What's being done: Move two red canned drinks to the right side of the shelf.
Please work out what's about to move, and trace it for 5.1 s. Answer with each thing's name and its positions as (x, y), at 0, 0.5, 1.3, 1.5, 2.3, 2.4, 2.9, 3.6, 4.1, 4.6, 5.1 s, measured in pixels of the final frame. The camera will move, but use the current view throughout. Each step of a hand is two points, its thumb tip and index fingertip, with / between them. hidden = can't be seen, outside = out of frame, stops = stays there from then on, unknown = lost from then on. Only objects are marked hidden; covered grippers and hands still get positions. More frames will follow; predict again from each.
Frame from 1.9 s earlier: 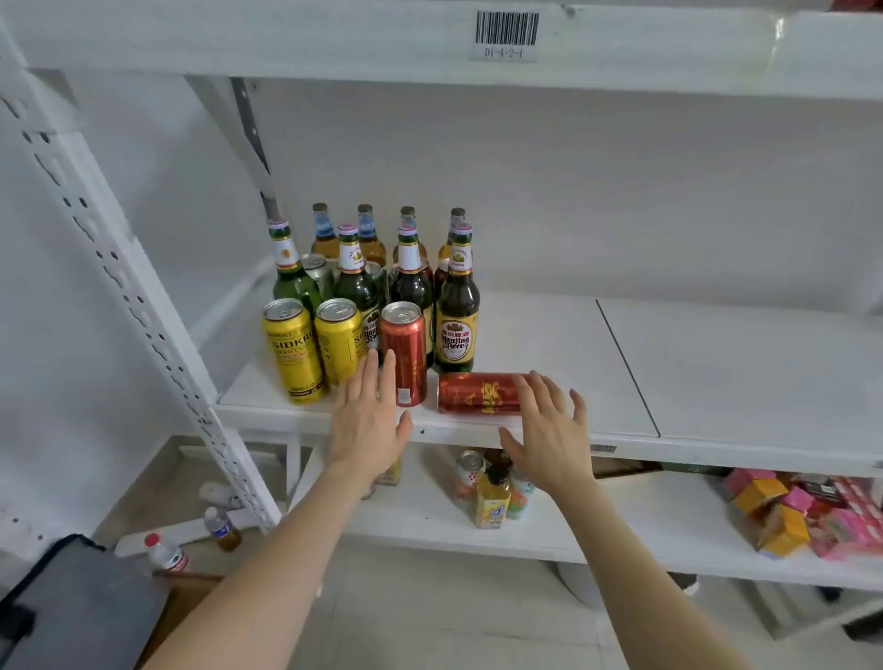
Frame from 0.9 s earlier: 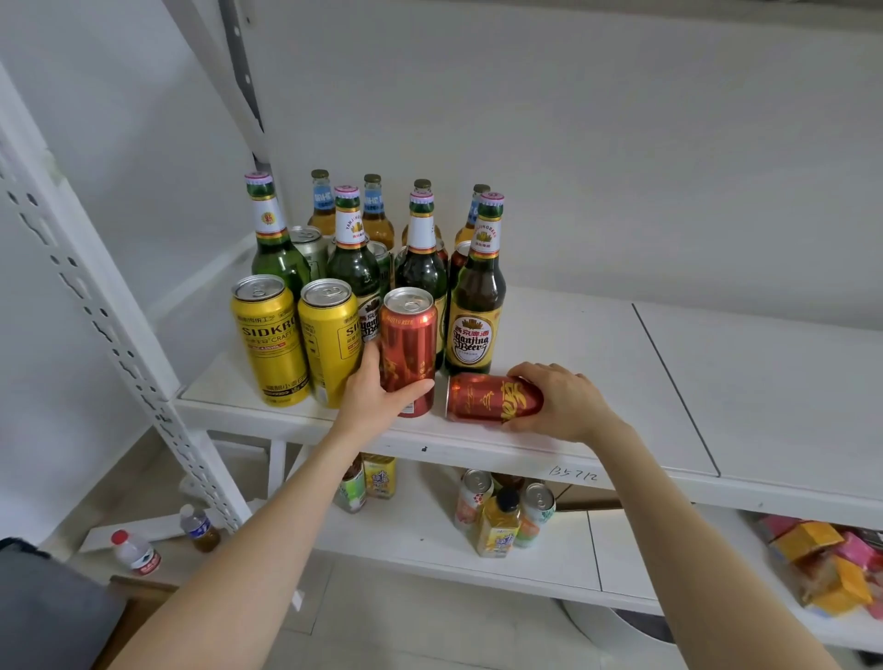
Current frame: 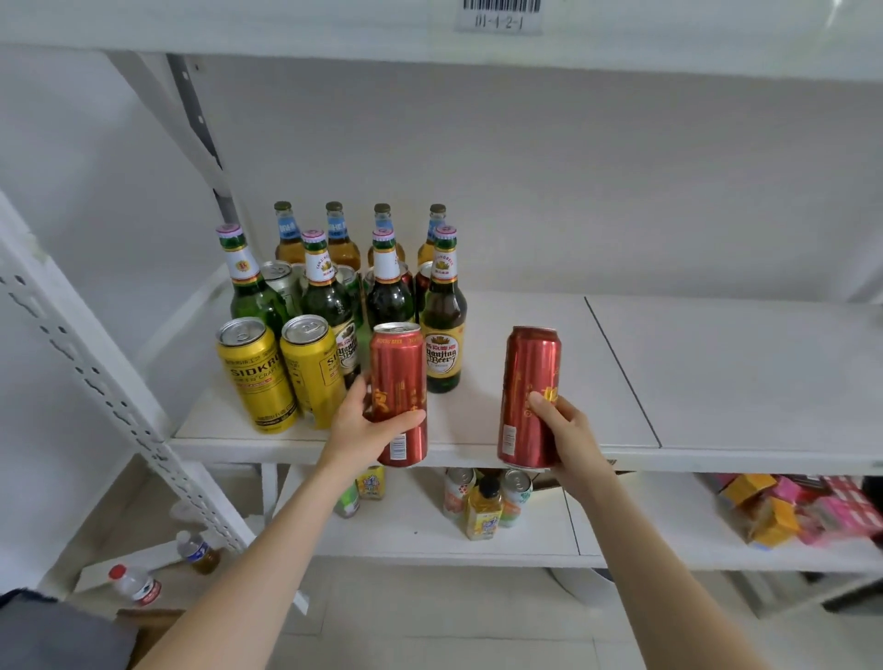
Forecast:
tall red drink can: (399, 394) (435, 454) (716, 473) (764, 452) outside outside outside (881, 320) (874, 313) (879, 316) outside
tall red drink can: (530, 397) (578, 440) (844, 479) outside outside outside outside outside outside outside outside
left hand: (425, 410)/(395, 370) (458, 478)/(435, 433) (768, 504)/(707, 449) (814, 480)/(760, 429) outside outside outside outside outside outside outside
right hand: (522, 396)/(523, 392) (569, 440)/(571, 415) (844, 458)/(826, 439) outside/(878, 433) outside outside outside outside outside outside outside

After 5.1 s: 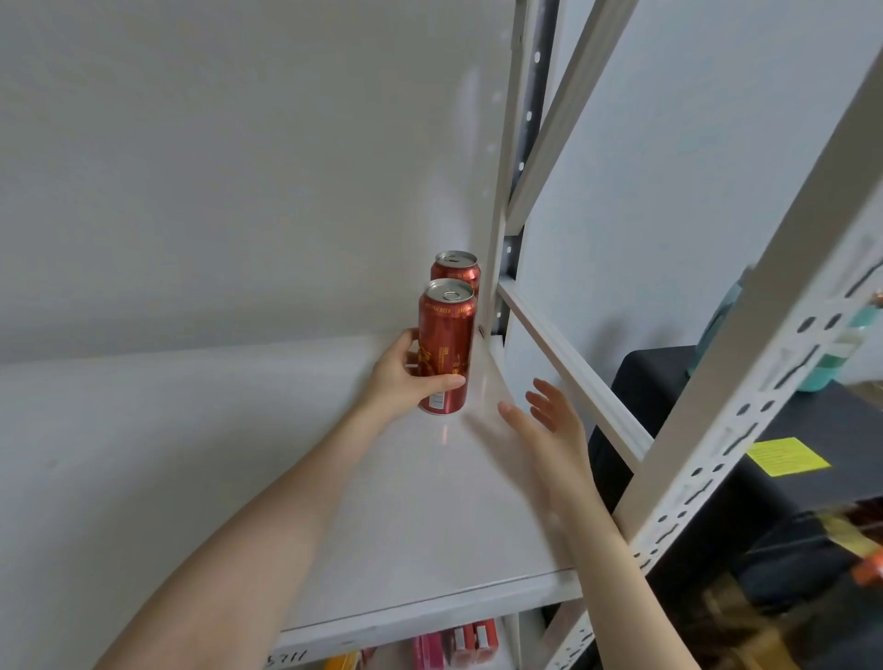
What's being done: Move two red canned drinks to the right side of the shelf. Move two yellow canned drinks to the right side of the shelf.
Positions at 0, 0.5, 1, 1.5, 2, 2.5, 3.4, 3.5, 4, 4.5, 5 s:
left hand: (466, 380)/(438, 334) (478, 371)/(446, 332) (462, 380)/(430, 341) (343, 450)/(330, 419) outside/(158, 597) outside outside outside unknown
right hand: (504, 398)/(535, 374) (508, 400)/(534, 379) (507, 403)/(532, 385) (468, 482)/(509, 434) (414, 667)/(478, 547) outside outside outside unknown

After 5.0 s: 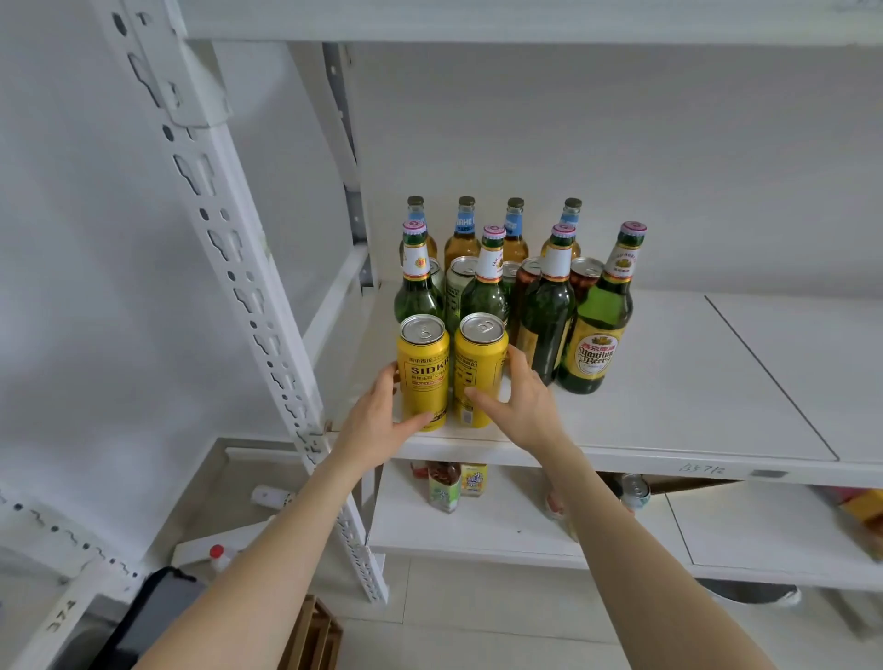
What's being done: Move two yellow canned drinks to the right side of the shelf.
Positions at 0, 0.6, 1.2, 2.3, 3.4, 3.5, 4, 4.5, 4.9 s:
tall yellow drink can: (424, 373) (430, 374) (434, 405) (784, 466) outside outside outside outside outside
tall yellow drink can: (479, 370) (483, 372) (512, 402) (845, 461) outside outside outside outside outside
left hand: (437, 415)/(402, 363) (449, 407)/(418, 359) (453, 428)/(436, 388) (816, 492)/(736, 432) outside outside outside outside outside
right hand: (467, 387)/(497, 348) (462, 380)/(484, 346) (504, 385)/(511, 369) (862, 442)/(858, 424) outside outside outside outside outside

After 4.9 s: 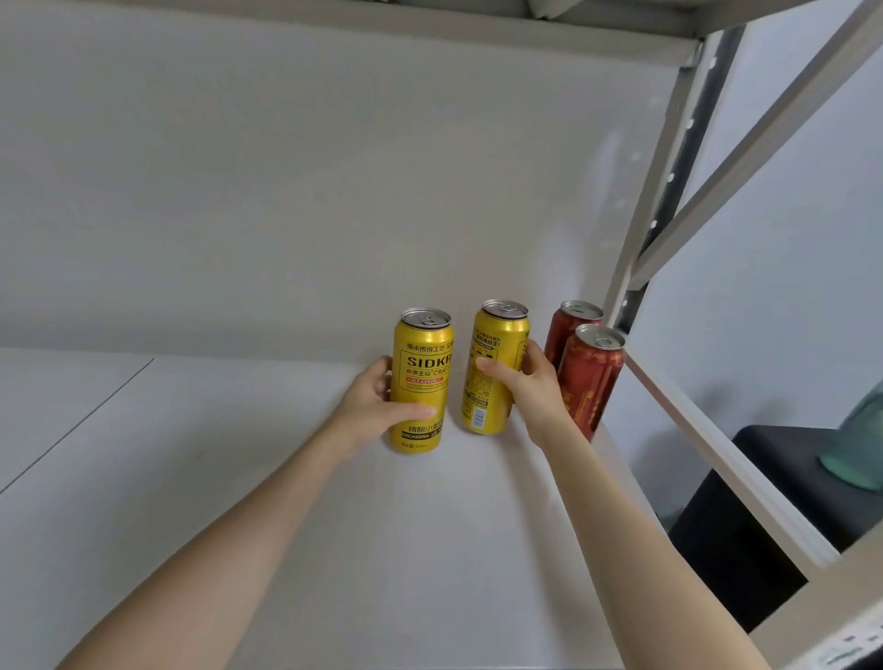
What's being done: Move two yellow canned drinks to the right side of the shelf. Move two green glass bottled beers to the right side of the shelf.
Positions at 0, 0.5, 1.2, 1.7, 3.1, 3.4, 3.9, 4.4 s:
tall yellow drink can: (419, 381) (426, 380) (458, 407) (500, 398) (494, 393) stops
left hand: (439, 415)/(420, 369) (441, 413)/(426, 368) (470, 449)/(453, 398) (518, 440)/(489, 392) (353, 563)/(350, 487) outside/(238, 584) outside outside
right hand: (479, 362)/(496, 342) (475, 359)/(494, 337) (530, 416)/(536, 403) (600, 448)/(593, 444) (532, 611)/(585, 547) outside/(533, 621) outside outside

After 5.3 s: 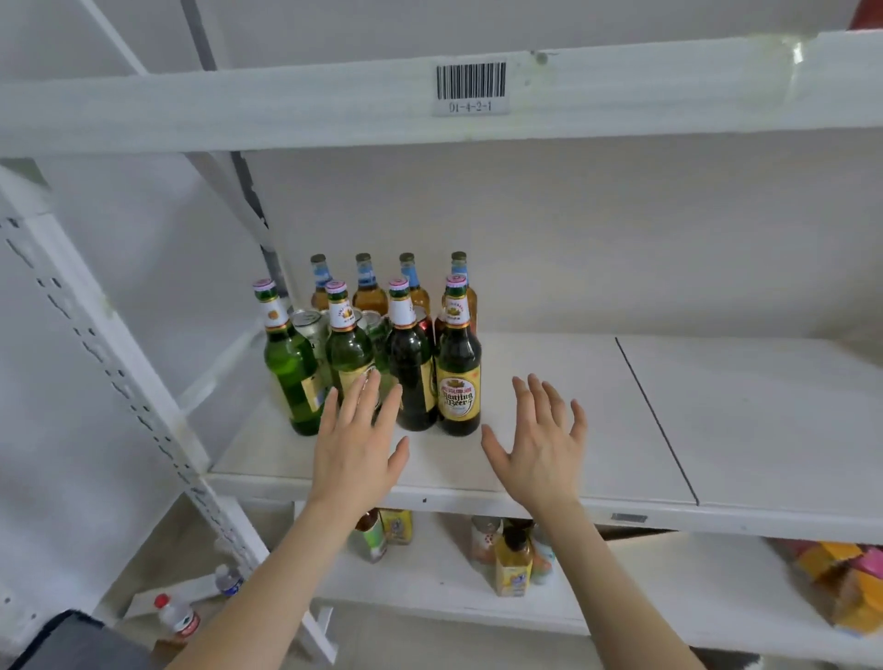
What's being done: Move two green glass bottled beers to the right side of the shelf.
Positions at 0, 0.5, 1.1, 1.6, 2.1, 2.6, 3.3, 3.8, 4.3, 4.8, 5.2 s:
green glass beer bottle: (410, 363) (410, 363) (414, 361) (417, 374) (401, 415) (398, 435) (561, 449) (790, 442) outside outside outside
green glass beer bottle: (458, 365) (458, 365) (459, 362) (464, 369) (476, 401) (502, 439) (695, 466) outside outside outside outside
left hand: (401, 440)/(388, 388) (411, 418)/(384, 365) (428, 401)/(412, 378) (437, 417)/(417, 375) (424, 463)/(409, 421) (420, 488)/(410, 445) (594, 519)/(559, 459) (847, 521)/(768, 455) outside outside outside
right hand: (489, 423)/(522, 391) (454, 398)/(491, 362) (445, 367)/(468, 344) (452, 376)/(472, 350) (472, 390)/(486, 376) (498, 417)/(515, 402) (674, 440)/(689, 423) outside outside outside outside

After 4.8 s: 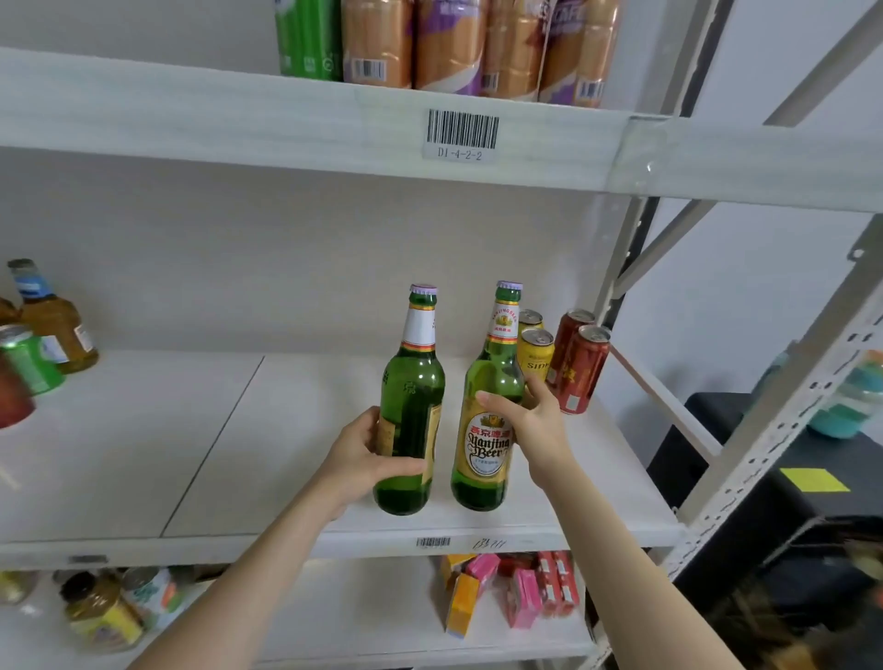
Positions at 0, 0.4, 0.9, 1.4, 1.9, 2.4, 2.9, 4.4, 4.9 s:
green glass beer bottle: (410, 407) (414, 362) (419, 351) (419, 350) (422, 359) (467, 364) stops
green glass beer bottle: (490, 405) (475, 359) (472, 338) (468, 335) (469, 335) (468, 318) stops
left hand: (431, 466)/(412, 419) (431, 409)/(414, 376) (431, 396)/(417, 364) (435, 393)/(419, 361) (438, 405)/(422, 370) (482, 407)/(463, 374) (484, 401)/(459, 369) (386, 514)/(373, 456) (218, 558)/(205, 489)
right hand: (479, 400)/(496, 377) (461, 356)/(479, 342) (458, 333)/(481, 317) (455, 334)/(478, 316) (469, 344)/(484, 327) (535, 403)/(532, 401) (534, 404)/(531, 404) (494, 510)/(525, 458) (332, 538)/(379, 484)

